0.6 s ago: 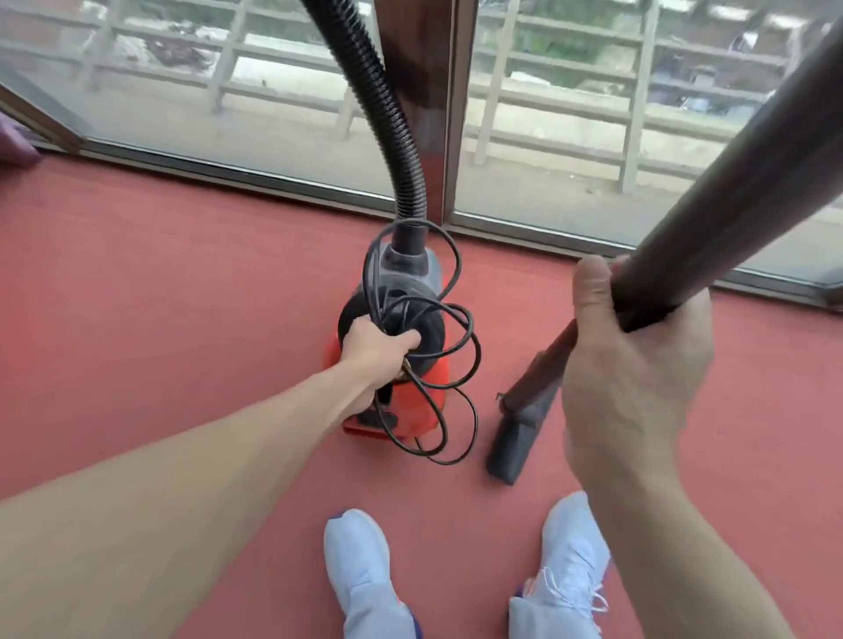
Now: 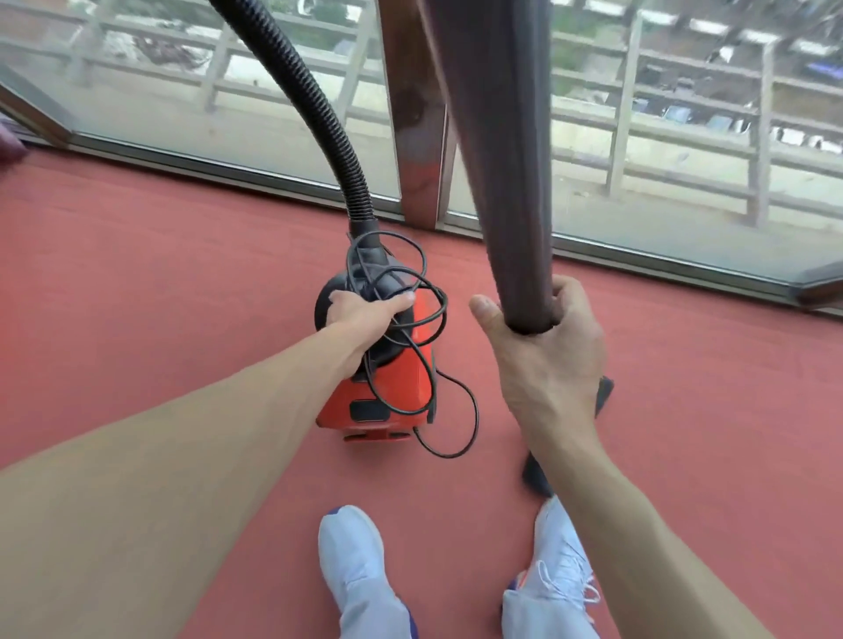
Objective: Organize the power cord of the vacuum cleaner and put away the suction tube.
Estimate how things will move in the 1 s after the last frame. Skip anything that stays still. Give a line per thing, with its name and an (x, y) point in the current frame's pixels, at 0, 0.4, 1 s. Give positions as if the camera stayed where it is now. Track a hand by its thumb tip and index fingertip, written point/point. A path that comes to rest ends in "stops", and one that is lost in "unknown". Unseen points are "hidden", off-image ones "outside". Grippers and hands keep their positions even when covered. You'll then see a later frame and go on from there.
red and black vacuum cleaner with coiled cord: (378, 348) (367, 356) (363, 360)
black suction tube with floor nozzle: (522, 270) (423, 266) (331, 221)
left hand: (423, 288)/(361, 299) (393, 311)/(343, 309) (386, 309)/(372, 319)
right hand: (478, 294)/(516, 295) (401, 295)/(440, 300) (346, 250)/(373, 232)

